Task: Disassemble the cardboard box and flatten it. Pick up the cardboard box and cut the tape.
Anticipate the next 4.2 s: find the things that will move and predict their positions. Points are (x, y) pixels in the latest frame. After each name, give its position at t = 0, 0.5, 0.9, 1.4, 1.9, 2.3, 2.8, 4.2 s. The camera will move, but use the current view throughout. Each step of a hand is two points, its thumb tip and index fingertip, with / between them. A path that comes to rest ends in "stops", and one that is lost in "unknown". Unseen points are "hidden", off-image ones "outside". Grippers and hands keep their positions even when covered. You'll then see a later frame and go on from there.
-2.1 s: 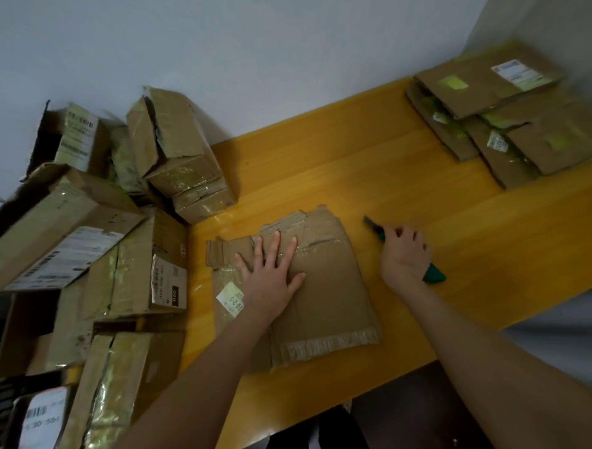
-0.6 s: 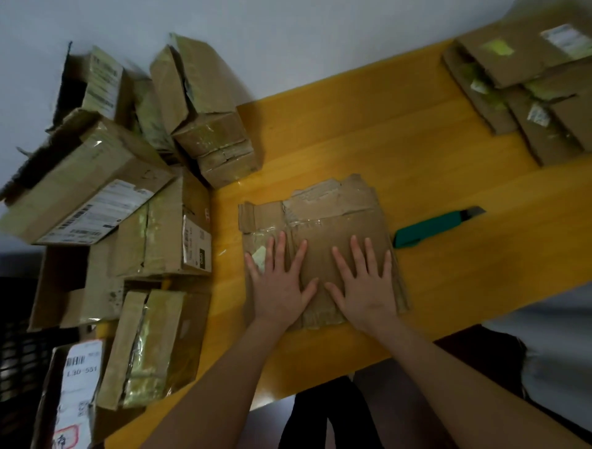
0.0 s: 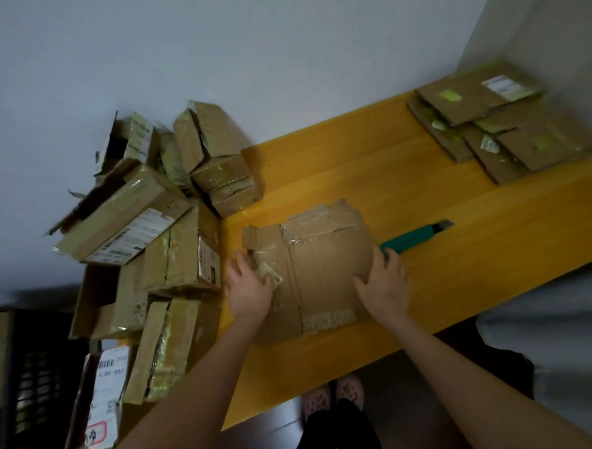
flattened cardboard box with small yellowish sticker: (310, 270) (311, 230) (386, 164) (515, 95) (543, 94) (516, 108) stops
taped cardboard box with long white shipping label: (125, 215) (125, 215) (125, 215) (125, 215) (125, 215) (125, 215) (125, 215) (206, 179)
left hand: (268, 274)/(236, 249) (252, 230)/(242, 220) (324, 164)/(311, 156) (472, 100)/(451, 93) (465, 128)/(443, 102) (376, 152)/(361, 126) (256, 174)/(249, 149) (142, 167)/(126, 147)
right hand: (352, 275)/(378, 244) (357, 240)/(390, 231) (437, 160)/(477, 135) (559, 99)/(586, 71) (503, 111)/(519, 76) (407, 128)/(410, 104) (285, 174)/(286, 148) (237, 162)/(246, 165)

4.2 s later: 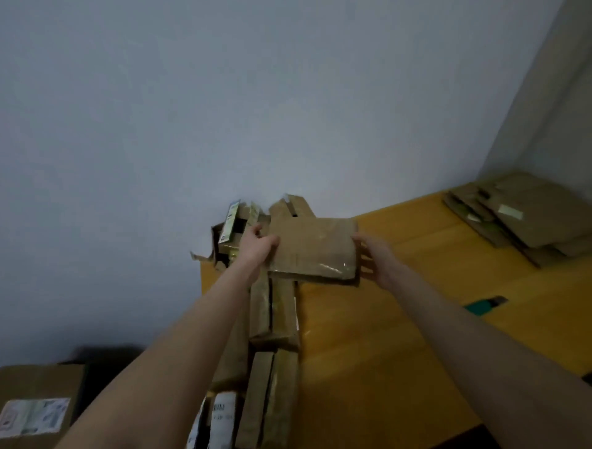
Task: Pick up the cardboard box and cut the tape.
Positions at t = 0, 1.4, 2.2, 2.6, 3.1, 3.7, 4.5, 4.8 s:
green utility knife: (483, 306) (453, 311) (415, 320) (435, 338) (425, 330) (425, 337) (405, 329) (397, 337)
taped cardboard box with long white shipping label: (313, 250) (369, 311) (358, 315) (360, 316) (361, 319) (360, 318) (363, 329) (359, 331)
left hand: (278, 238)/(261, 225) (370, 328)/(382, 288) (377, 335)/(366, 290) (375, 335)/(369, 291) (374, 337)/(369, 292) (375, 335)/(369, 291) (357, 323)/(340, 293) (377, 324)/(340, 288)
right hand: (347, 239)/(348, 242) (445, 331)/(436, 320) (418, 312)/(419, 311) (431, 326)/(430, 315) (432, 329)/(426, 315) (434, 339)/(425, 324) (404, 321)/(405, 318) (398, 328)/(397, 327)

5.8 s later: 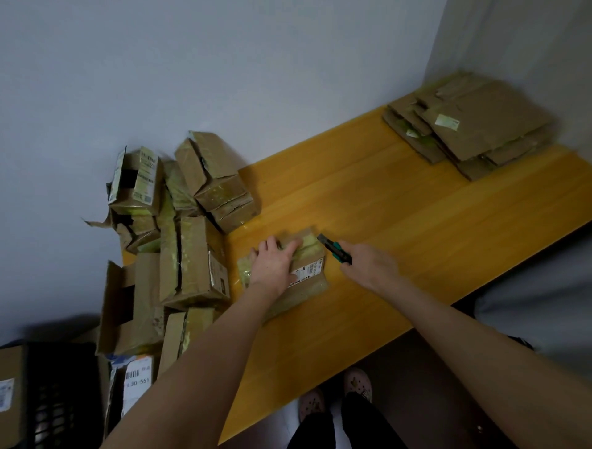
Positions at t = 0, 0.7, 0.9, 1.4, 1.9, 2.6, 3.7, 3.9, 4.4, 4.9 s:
green utility knife: (340, 253) (319, 241) (308, 235) (289, 229) (299, 239) (286, 280) (272, 283) (286, 309) (306, 285) (341, 246)
taped cardboard box with long white shipping label: (285, 274) (294, 254) (285, 258) (280, 258) (285, 266) (276, 271) (271, 248) (270, 247) (268, 231) (280, 247)
left hand: (297, 276)/(298, 237) (311, 250)/(272, 227) (277, 228)/(264, 232) (268, 231)/(250, 212) (282, 243)/(267, 219) (261, 244)/(248, 228) (244, 217)/(250, 217) (238, 214)/(243, 213) (219, 213)/(223, 216) (243, 212)/(246, 213)
right hand: (345, 259)/(338, 245) (317, 233)/(320, 231) (307, 229)/(312, 220) (291, 229)/(294, 214) (298, 240)/(300, 225) (290, 268)/(289, 236) (283, 265)/(281, 235) (291, 294)/(286, 266) (310, 276)/(308, 247) (356, 262)/(349, 241)

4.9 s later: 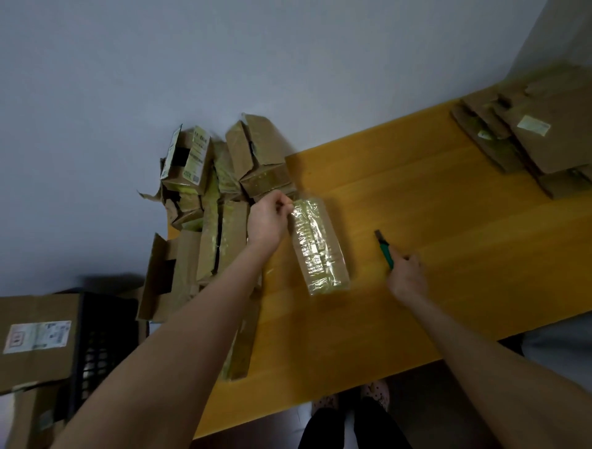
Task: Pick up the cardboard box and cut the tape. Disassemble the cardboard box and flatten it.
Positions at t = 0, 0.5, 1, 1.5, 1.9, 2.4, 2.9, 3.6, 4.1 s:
green utility knife: (388, 256) (406, 320) stops
taped cardboard box with long white shipping label: (319, 245) (332, 241) (339, 241) (339, 232) (339, 218) (338, 242) (328, 214) (336, 211) (328, 219)
left hand: (286, 203)/(289, 206) (309, 192)/(308, 185) (323, 227)/(309, 207) (308, 210)/(318, 220) (302, 195)/(313, 201) (322, 207)/(333, 210) (294, 213)/(246, 187) (251, 205)/(279, 214) (289, 239)/(285, 187)
right hand: (398, 272)/(394, 247) (323, 239)/(343, 208) (329, 237)/(363, 203) (346, 231)/(364, 220) (364, 216)/(363, 216) (349, 218)/(378, 172) (385, 200)/(380, 210) (393, 211)/(390, 203) (370, 225)/(372, 209)

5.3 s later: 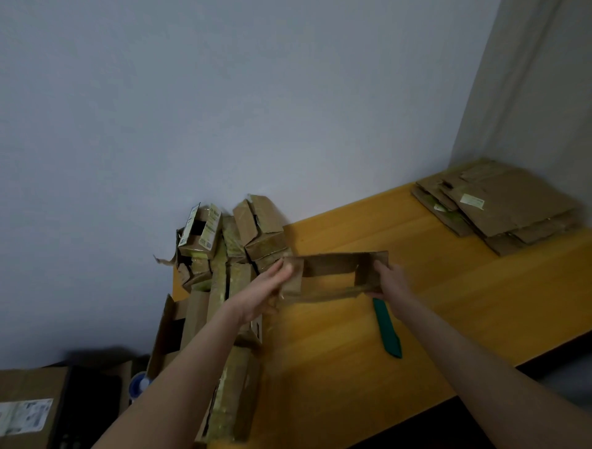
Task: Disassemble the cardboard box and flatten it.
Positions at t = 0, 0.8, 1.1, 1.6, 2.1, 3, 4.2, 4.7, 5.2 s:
taped cardboard box with long white shipping label: (333, 276) (338, 265) (303, 276) (344, 317) (332, 325) (334, 332) (388, 280) (490, 234) (518, 201)
left hand: (299, 268)/(289, 262) (291, 279)/(289, 291) (267, 282)/(258, 273) (307, 316)/(294, 307) (325, 318)/(316, 294) (334, 330)/(317, 310) (353, 283)/(343, 282) (470, 236)/(464, 233) (502, 202)/(488, 200)
right hand: (374, 262)/(369, 267) (386, 255)/(375, 253) (388, 265)/(383, 267) (353, 316)/(351, 298) (333, 315)/(332, 292) (332, 319)/(332, 298) (421, 285)/(456, 245) (536, 235)/(563, 206) (520, 212)/(532, 194)

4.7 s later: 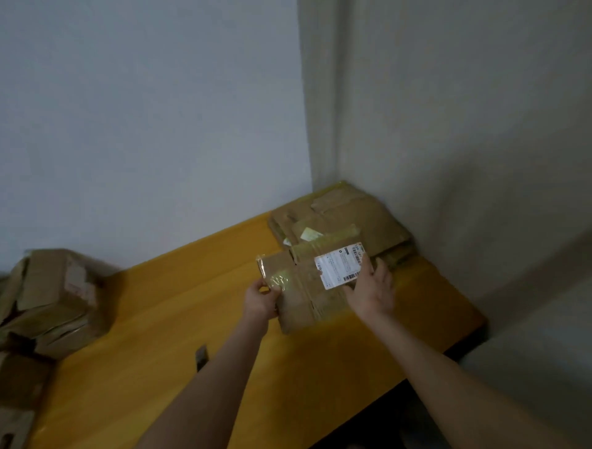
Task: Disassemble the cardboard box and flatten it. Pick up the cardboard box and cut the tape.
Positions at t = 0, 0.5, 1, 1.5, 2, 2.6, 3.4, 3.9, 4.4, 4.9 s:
green utility knife: (202, 358) (202, 358) (202, 358) (202, 358) (202, 358) (202, 358) (202, 358) (202, 358) (217, 390) (178, 397)
taped cardboard box with long white shipping label: (314, 278) (358, 232) (351, 234) stops
taped cardboard box with label on its side: (20, 393) (20, 393) (20, 393) (20, 393) (12, 395) (60, 388) (112, 364) (121, 356) (144, 356) (125, 374)
left hand: (278, 290)/(274, 285) (331, 240)/(323, 236) (260, 285)/(251, 256) (90, 360)/(84, 327) outside outside (36, 382)/(49, 338) (68, 389)/(70, 344) (107, 375)/(99, 322) (93, 421)/(89, 352)
right hand: (342, 284)/(369, 250) (345, 251)/(362, 228) (284, 263)/(293, 231) (112, 337)/(123, 298) (2, 407)/(30, 360) (49, 352)/(81, 368) (67, 396)/(79, 352) (77, 374)/(54, 402) (185, 416)/(198, 376) (156, 399)/(175, 379)

